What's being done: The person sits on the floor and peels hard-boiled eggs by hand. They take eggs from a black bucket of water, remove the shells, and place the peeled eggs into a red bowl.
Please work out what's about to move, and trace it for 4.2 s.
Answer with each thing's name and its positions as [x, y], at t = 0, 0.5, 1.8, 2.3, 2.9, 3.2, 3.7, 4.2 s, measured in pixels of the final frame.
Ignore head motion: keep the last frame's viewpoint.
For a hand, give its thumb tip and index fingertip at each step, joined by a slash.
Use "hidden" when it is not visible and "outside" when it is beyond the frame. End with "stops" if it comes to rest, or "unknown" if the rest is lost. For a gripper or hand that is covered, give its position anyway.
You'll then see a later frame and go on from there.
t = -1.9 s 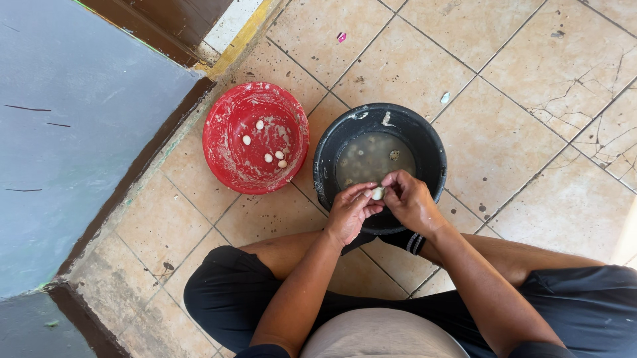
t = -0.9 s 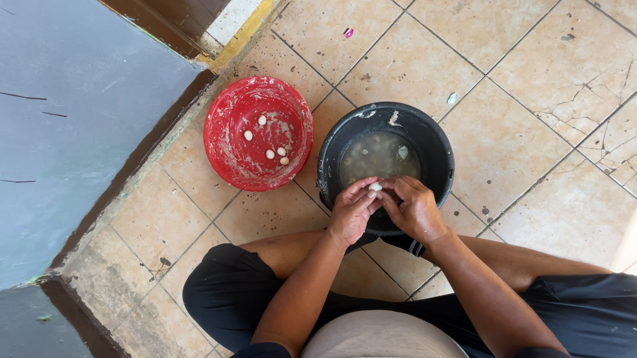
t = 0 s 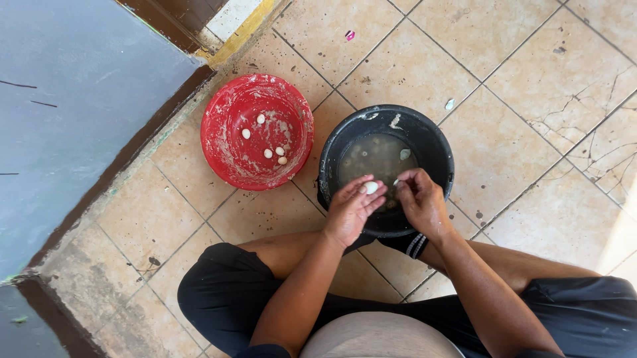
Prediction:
small quail egg: [370, 187] [255, 144] [254, 155] stops
left hand: [364, 185]/[370, 175] [250, 142]/[251, 140] [383, 201]/[383, 189] [373, 191]/[386, 184] [387, 206]/[390, 188] stops
right hand: [400, 183]/[400, 179] [389, 205]/[389, 204] [392, 196]/[392, 193] [392, 195]/[392, 186] [394, 195]/[391, 188] [393, 198]/[391, 191] [394, 201]/[393, 194] [396, 197]/[396, 193]

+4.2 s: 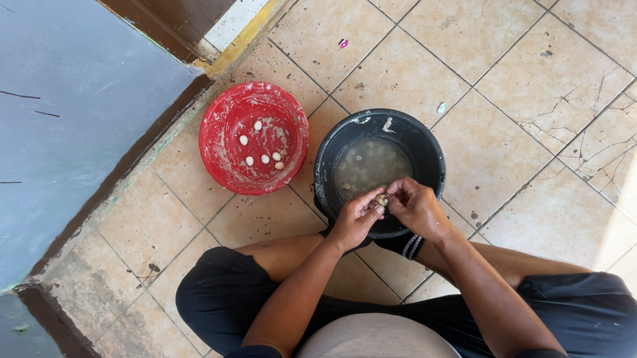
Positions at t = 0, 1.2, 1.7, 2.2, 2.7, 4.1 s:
left hand: [383, 208]/[386, 189] [379, 206]/[377, 192] [377, 205]/[380, 193] [373, 197]/[383, 190] [377, 202]/[381, 195] [379, 206]/[377, 195]

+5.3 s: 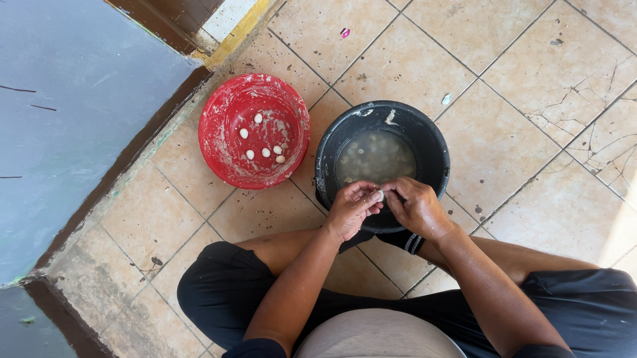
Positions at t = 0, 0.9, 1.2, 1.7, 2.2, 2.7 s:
small quail egg: [379, 196] [376, 187] [373, 181] [380, 185] [376, 194] [283, 150]
left hand: [376, 194]/[376, 189] [370, 187]/[378, 176] [369, 181]/[375, 172] [376, 189]/[378, 175] [375, 195]/[381, 175] [281, 152]/[280, 145]
right hand: [388, 194]/[386, 189] [407, 176]/[405, 172] [409, 173]/[410, 170] [392, 185]/[392, 180] [392, 188]/[388, 178] [398, 186]/[393, 178]

